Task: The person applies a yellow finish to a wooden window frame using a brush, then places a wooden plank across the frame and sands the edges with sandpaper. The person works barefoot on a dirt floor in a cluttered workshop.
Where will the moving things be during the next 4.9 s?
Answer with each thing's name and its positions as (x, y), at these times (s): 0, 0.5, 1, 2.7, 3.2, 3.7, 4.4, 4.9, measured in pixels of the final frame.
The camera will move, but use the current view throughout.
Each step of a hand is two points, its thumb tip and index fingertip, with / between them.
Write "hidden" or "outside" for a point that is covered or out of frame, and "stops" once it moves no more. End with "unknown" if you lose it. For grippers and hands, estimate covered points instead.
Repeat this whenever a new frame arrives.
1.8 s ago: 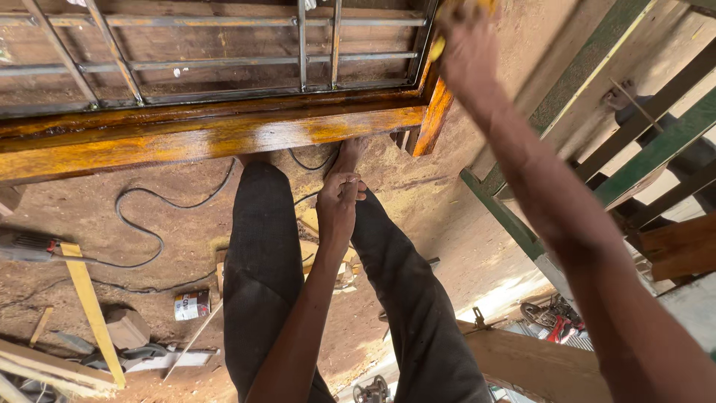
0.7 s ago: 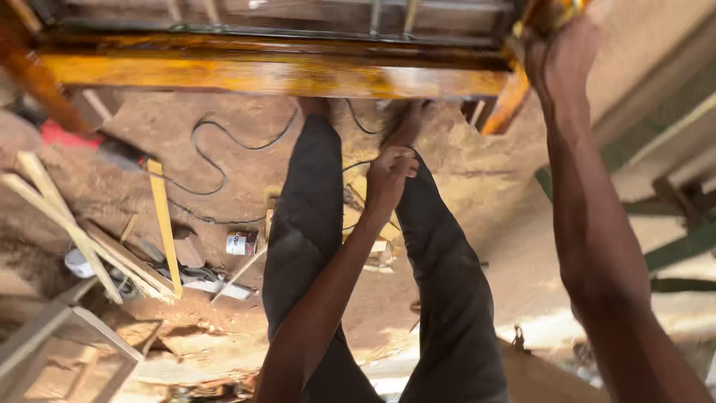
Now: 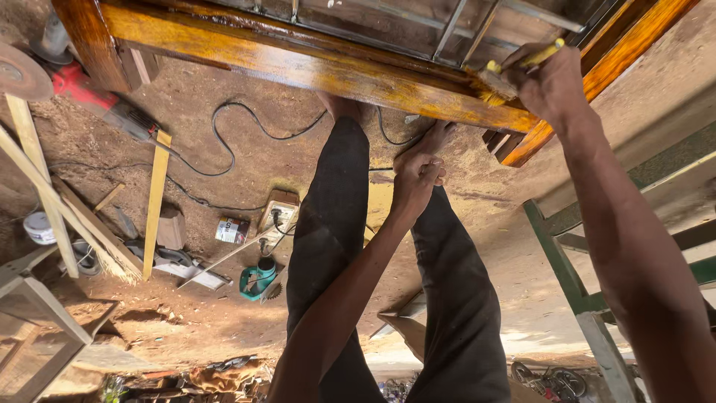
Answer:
yellow-handled paintbrush: (509, 74) (418, 51) (371, 41) hidden hidden outside outside (575, 100)
left hand: (437, 159)/(440, 160) (426, 153)/(429, 158) (431, 151)/(435, 151) (453, 143)/(446, 136) (456, 146)/(447, 137) (431, 129)/(438, 135) (423, 141)/(426, 127) (416, 138)/(419, 141)
right hand: (500, 55)/(492, 60) (416, 44)/(414, 41) (361, 32)/(356, 30) unknown

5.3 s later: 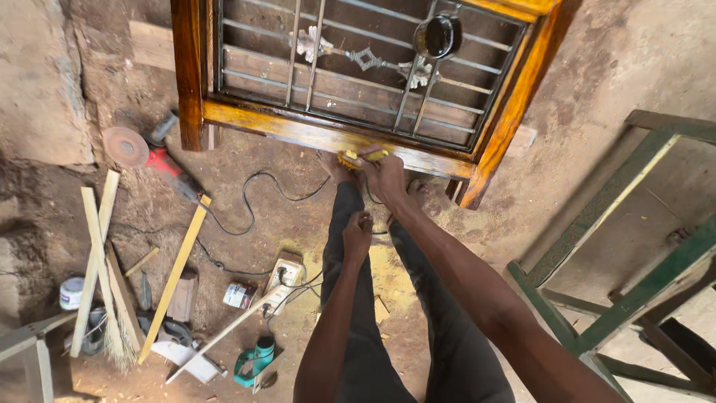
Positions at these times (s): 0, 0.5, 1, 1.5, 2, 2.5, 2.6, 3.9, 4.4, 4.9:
yellow-handled paintbrush: (360, 158) (586, 242) (510, 89) (495, 50) (474, 37) (462, 33) (462, 32) (477, 30) (489, 34) (505, 33)
left hand: (371, 214)/(368, 209) (383, 216)/(374, 209) (399, 236)/(395, 229) (374, 223)/(372, 217) (373, 230)/(373, 224) (340, 237)/(337, 222) (341, 234)/(336, 223) (393, 193)/(390, 188) (385, 186)/(383, 182) (386, 181)/(385, 180)
right hand: (351, 153)/(354, 145) (596, 220)/(606, 215) (520, 68)/(536, 58) (509, 24)/(524, 20) (478, 11)/(492, 5) (461, 8)/outside (459, 10)/outside (483, 10)/(498, 1) (494, 23)/(505, 16) (513, 26)/(525, 18)

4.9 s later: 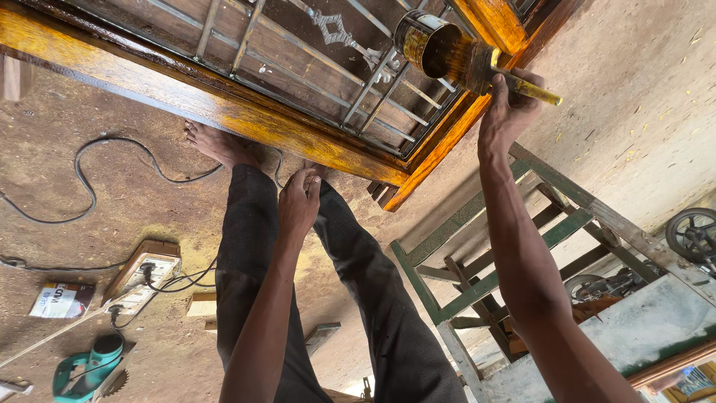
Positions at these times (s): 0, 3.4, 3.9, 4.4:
yellow-handled paintbrush: (490, 71) outside outside outside
left hand: (318, 178)/(313, 173) (285, 130)/(288, 124) (285, 124)/(294, 119) (293, 138)/(296, 133)
right hand: (501, 68)/(514, 66) outside outside outside

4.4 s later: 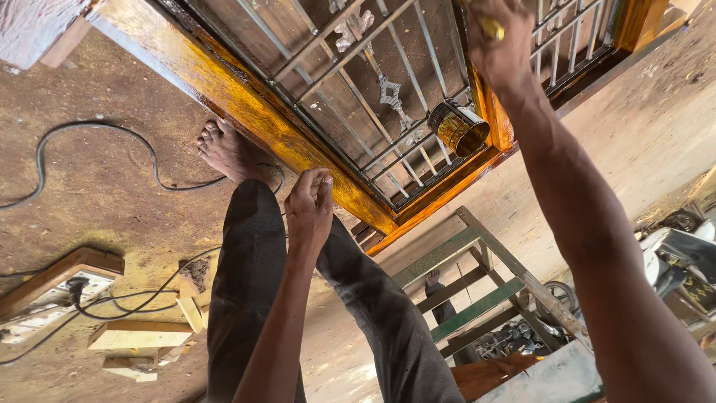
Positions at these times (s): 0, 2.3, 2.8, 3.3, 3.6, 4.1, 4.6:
yellow-handled paintbrush: (483, 22) hidden (502, 94) (460, 221) (385, 269) (386, 275) (406, 292)
small open varnish tin: (459, 128) (459, 128) (459, 128) (459, 128) (459, 128) (443, 138) (389, 290)
left hand: (329, 178)/(326, 172) (329, 194)/(324, 187) (340, 194)/(335, 189) (363, 186)/(359, 142) (416, 150)/(442, 87) (420, 154)/(445, 104) (368, 282)/(362, 233)

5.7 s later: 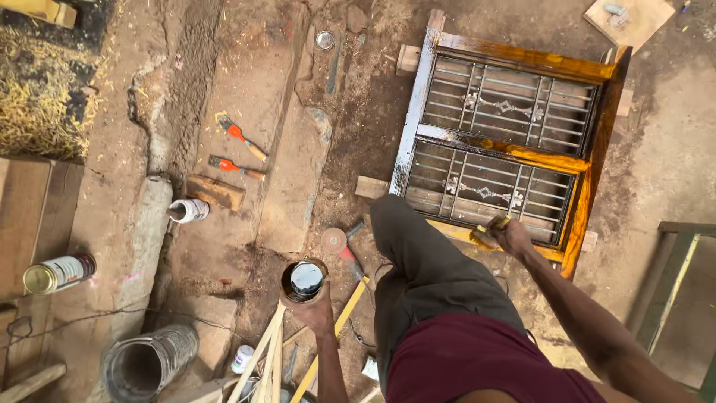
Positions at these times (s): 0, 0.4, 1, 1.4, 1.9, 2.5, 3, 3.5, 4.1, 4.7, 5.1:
yellow-handled paintbrush: (488, 233) (474, 203) (453, 27) outside outside outside outside outside stops
small open varnish tin: (304, 281) (292, 241) (270, 54) outside outside outside outside outside outside stops
left hand: (328, 277)/(285, 283) (314, 240)/(273, 248) (298, 76)/(255, 63) outside outside outside outside outside outside outside outside
right hand: (486, 228)/(485, 227) (468, 203)/(475, 197) (457, 52)/(460, 51) (488, 23)/(490, 25) outside outside outside outside outside outside outside

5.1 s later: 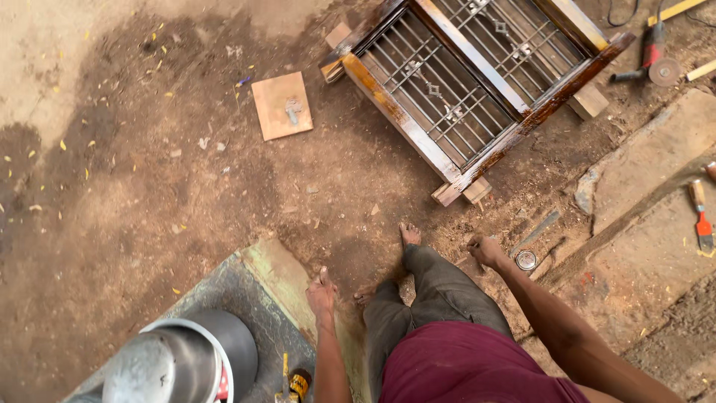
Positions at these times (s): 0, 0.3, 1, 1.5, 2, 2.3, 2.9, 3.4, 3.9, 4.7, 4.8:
wooden window frame with metal grille: (470, 62) (470, 62) (470, 62) (470, 62) (470, 62) (470, 62) (470, 62) (470, 62) (470, 62) (518, 122) (517, 122)
left hand: (326, 266)/(329, 282) (332, 237)/(323, 238) (326, 140)/(320, 141) (438, 173)/(429, 164) (469, 170)/(453, 166) (528, 151)/(510, 148) (519, 132)/(503, 138) (582, 180)/(562, 190) (576, 168)/(559, 176) (481, 160)/(478, 147) (480, 155)/(477, 143)
right hand: (461, 244)/(460, 245) (483, 194)/(482, 195) (465, 276)/(457, 279) (519, 322)/(509, 322) (583, 301)/(571, 303) (608, 276)/(600, 278) outside/(707, 121) outside/(715, 56) (668, 91)/(662, 97) (533, 119)/(528, 124) (529, 117)/(523, 121)

